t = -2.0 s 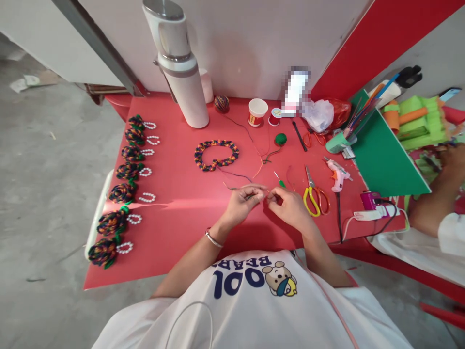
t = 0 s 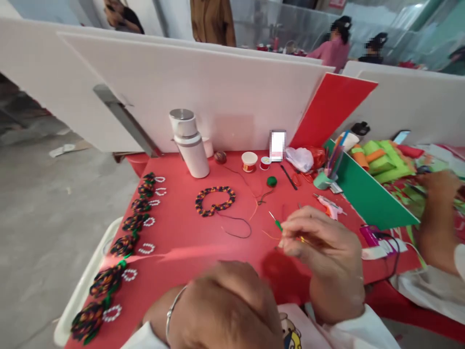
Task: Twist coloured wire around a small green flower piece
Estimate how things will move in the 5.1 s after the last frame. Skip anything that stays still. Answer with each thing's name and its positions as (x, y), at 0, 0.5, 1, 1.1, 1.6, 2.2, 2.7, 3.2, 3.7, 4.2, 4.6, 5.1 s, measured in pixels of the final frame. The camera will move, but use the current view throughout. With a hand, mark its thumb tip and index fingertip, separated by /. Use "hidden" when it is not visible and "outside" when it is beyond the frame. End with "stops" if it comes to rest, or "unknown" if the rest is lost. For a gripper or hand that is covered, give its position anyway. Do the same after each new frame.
small green flower piece: hidden hidden hidden (243, 240) hidden hidden hidden hidden hidden (246, 206) (243, 203) (246, 207)
thin multicoloured wire strand: hidden hidden hidden (242, 257) (250, 177) (251, 179) (252, 179) (253, 179) (255, 180) (256, 180) (255, 180) (253, 177)
long metal needle: (303, 239) (261, 214) (274, 202) (263, 211) (256, 178) (256, 180) (257, 181) (257, 181) (260, 182) (262, 180) (261, 180) (265, 178)
right hand: (277, 250)/(279, 235) (263, 235)/(255, 218) (270, 206)/(260, 197) (268, 198)/(262, 186) (261, 181)/(257, 183) (261, 183)/(256, 183) (261, 184)/(256, 184) (262, 184)/(256, 183) (264, 184)/(257, 183) (267, 184)/(260, 181) (266, 184)/(258, 182) (272, 181)/(264, 177)

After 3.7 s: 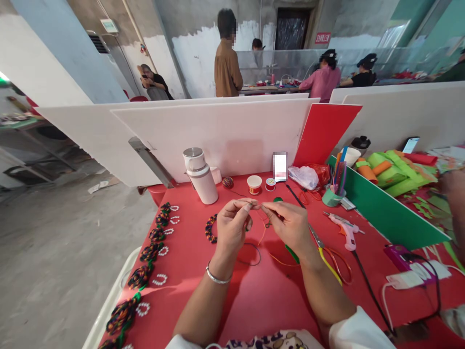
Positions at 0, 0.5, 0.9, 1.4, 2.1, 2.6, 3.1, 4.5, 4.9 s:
thin multicoloured wire strand: (256, 205) (257, 204) (257, 204) (254, 201) (262, 212) (260, 214) (263, 213) (250, 204) (250, 205)
left hand: (251, 203)/(250, 209) (251, 203)/(250, 209) (251, 203)/(249, 209) (251, 203)/(250, 208) (264, 211)/(264, 214) (265, 212)/(263, 217) (267, 213)/(265, 217) (250, 201)/(246, 206) (250, 201)/(246, 207)
right hand: (265, 207)/(259, 207) (268, 207)/(261, 205) (267, 208)/(260, 206) (272, 204)/(265, 201) (266, 206)/(265, 213) (262, 213)/(259, 212) (264, 209)/(266, 215) (254, 205)/(252, 208) (253, 206)/(252, 208)

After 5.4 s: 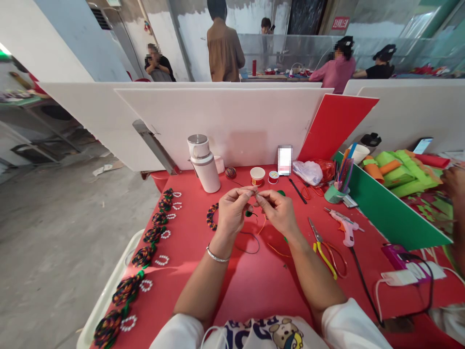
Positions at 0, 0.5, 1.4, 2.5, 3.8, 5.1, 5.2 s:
thin multicoloured wire strand: (254, 196) (254, 196) (254, 196) (250, 225) (249, 239) stops
long metal needle: (257, 192) (257, 192) (257, 193) hidden (255, 231) stops
left hand: (254, 191)/(250, 197) (255, 191)/(251, 196) (254, 190)/(252, 194) (252, 222)/(250, 224) (249, 232)/(248, 236) stops
right hand: (257, 197)/(255, 198) (257, 197)/(254, 197) (257, 198)/(254, 197) (252, 227)/(250, 228) (253, 235)/(249, 235) stops

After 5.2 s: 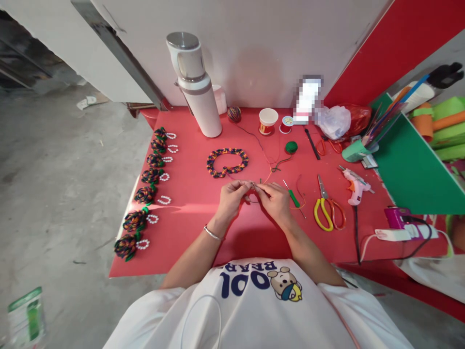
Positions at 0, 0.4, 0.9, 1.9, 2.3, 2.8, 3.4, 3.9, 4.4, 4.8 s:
left hand: (252, 183)/(251, 186) (252, 184)/(251, 187) (253, 183)/(251, 186) (253, 184)/(251, 184) (254, 187)/(253, 188) (256, 188)/(255, 190) (257, 192)/(254, 195) (258, 191)/(261, 193) (260, 192)/(261, 197) (259, 193)/(260, 197)

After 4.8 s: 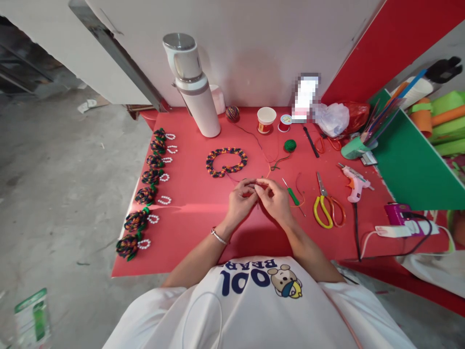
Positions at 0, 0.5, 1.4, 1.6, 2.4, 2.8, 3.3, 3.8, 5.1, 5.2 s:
small green flower piece: hidden hidden hidden hidden (255, 188) (253, 189) (254, 187) (242, 181) (237, 179) (238, 180)
thin multicoloured wire strand: (252, 184) (255, 183) (250, 185) (253, 188) (266, 183) (262, 186) (257, 199) (250, 191) (245, 189) (246, 189)
long metal needle: hidden (267, 176) hidden hidden (289, 171) (280, 169) (268, 180) (263, 178) hidden hidden
left hand: (258, 191)/(259, 196) (256, 192)/(258, 197) (256, 192)/(254, 199) (255, 188)/(253, 196) (254, 190)/(249, 185) (253, 189)/(249, 185) (251, 186)/(249, 184) (244, 179)/(240, 184) (237, 175)/(234, 181) (239, 177)/(235, 180)
right hand: (260, 186)/(256, 183) (265, 184)/(262, 187) (256, 191)/(248, 190) (256, 190)/(250, 190) (278, 174)/(278, 175) (272, 178)/(271, 178) (254, 191)/(255, 193) (254, 189)/(252, 183) (252, 194)/(247, 192) (253, 193)/(247, 192)

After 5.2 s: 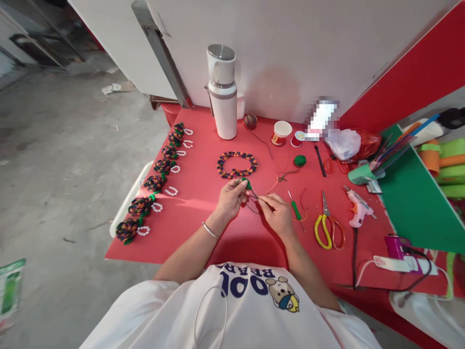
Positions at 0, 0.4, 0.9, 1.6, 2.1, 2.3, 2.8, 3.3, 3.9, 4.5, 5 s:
right hand: (260, 200)/(254, 198) (270, 192)/(269, 194) (274, 191)/(274, 194) (258, 201)/(251, 198) stops

